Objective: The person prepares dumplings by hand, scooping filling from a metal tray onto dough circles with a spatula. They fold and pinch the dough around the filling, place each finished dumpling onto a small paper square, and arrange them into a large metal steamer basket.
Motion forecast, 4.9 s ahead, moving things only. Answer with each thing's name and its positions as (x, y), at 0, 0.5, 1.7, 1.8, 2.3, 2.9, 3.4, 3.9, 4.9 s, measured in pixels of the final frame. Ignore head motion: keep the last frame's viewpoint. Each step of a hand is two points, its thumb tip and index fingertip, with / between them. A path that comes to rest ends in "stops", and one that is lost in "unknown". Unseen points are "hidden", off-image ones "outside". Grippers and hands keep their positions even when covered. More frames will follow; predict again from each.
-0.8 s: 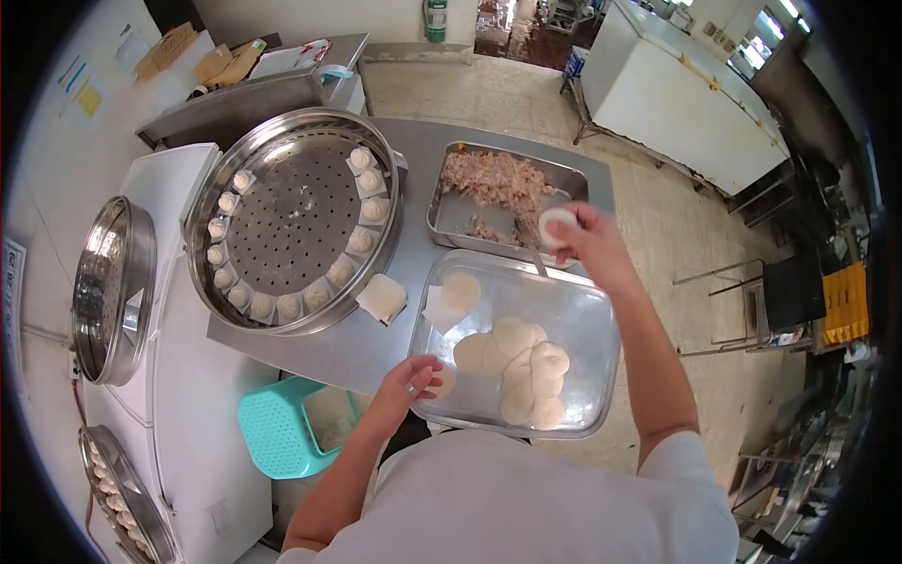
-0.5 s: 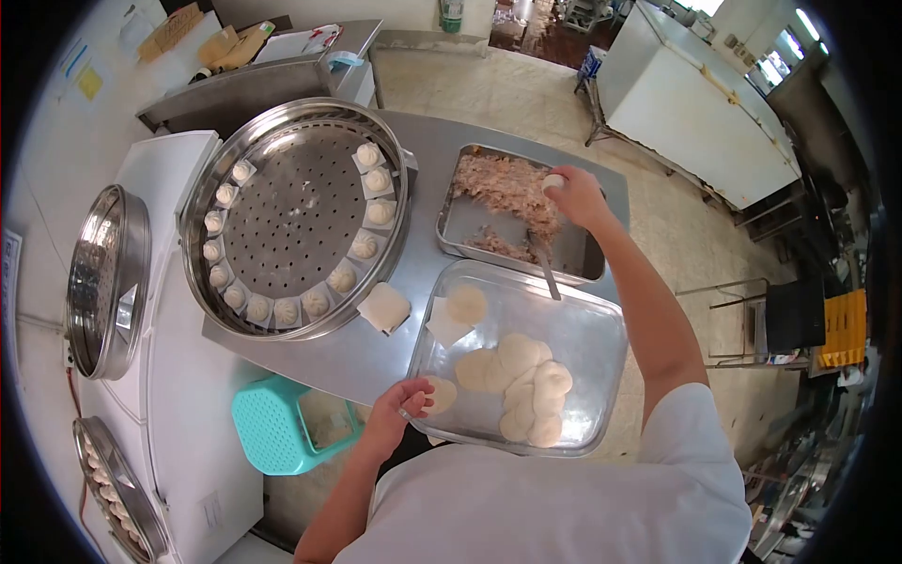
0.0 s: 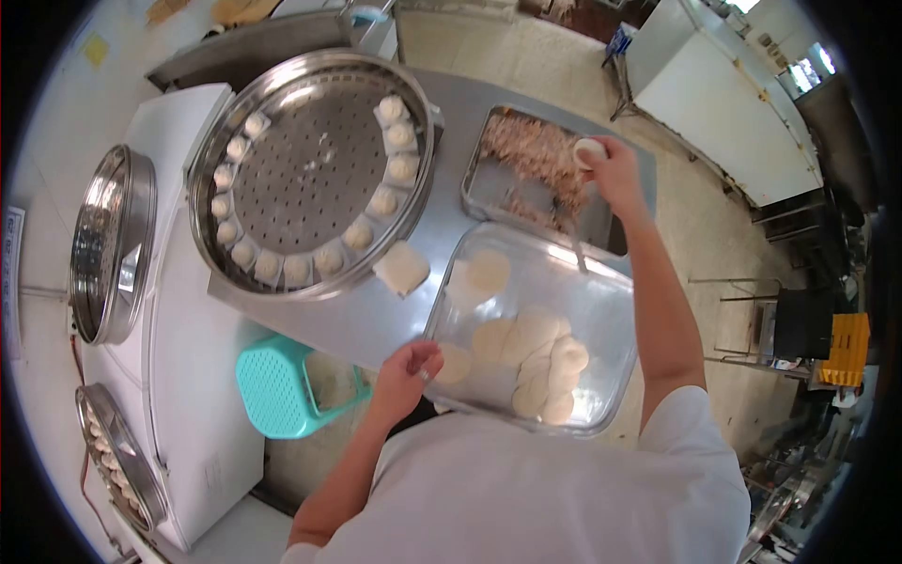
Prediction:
pleated dumpling: (588, 152) (529, 333) (537, 370) (539, 370) (526, 357) (518, 363) (484, 352) (456, 344) (531, 294)
small white paper square: (467, 293) (467, 293) (459, 298) (461, 305) (453, 347) (463, 345) (463, 351) (449, 349) (521, 299)
left hand: (438, 362)/(435, 352) (460, 333)/(451, 313) (447, 298)/(443, 293) (447, 307)/(444, 298) (440, 349)/(443, 326) (459, 336)/(455, 319) (452, 348)/(452, 343) (444, 353)/(448, 330) (450, 347)/(454, 334)
right hand: (582, 154)/(587, 143) (520, 333)/(526, 316) (526, 371)/(532, 353) (528, 370)/(534, 351) (516, 359)/(522, 339) (507, 366)/(515, 347) (477, 357)/(487, 336) (461, 352)/(459, 334) (529, 306)/(539, 276)

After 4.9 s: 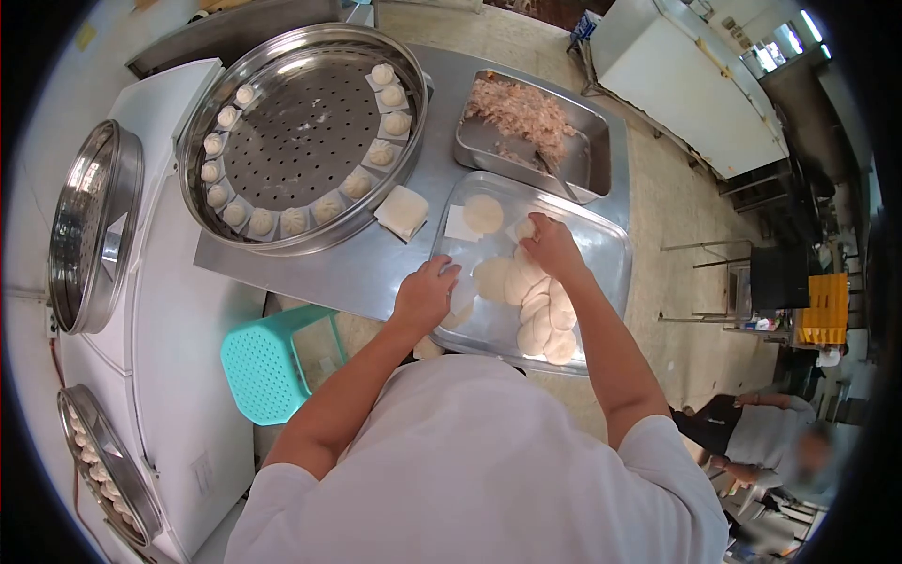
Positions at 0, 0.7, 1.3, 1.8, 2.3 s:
flat dough circle: (527, 258) (531, 260) (527, 265) (474, 279) (476, 280)
left hand: (454, 284)/(457, 271) (458, 300)/(459, 278) (456, 315)/(454, 291) (454, 323)/(450, 297) (439, 319)/(439, 302)
right hand: (525, 242)/(531, 214) (535, 263)/(546, 258) (543, 256)/(545, 255) (507, 265)/(508, 262) (532, 252)/(529, 229)

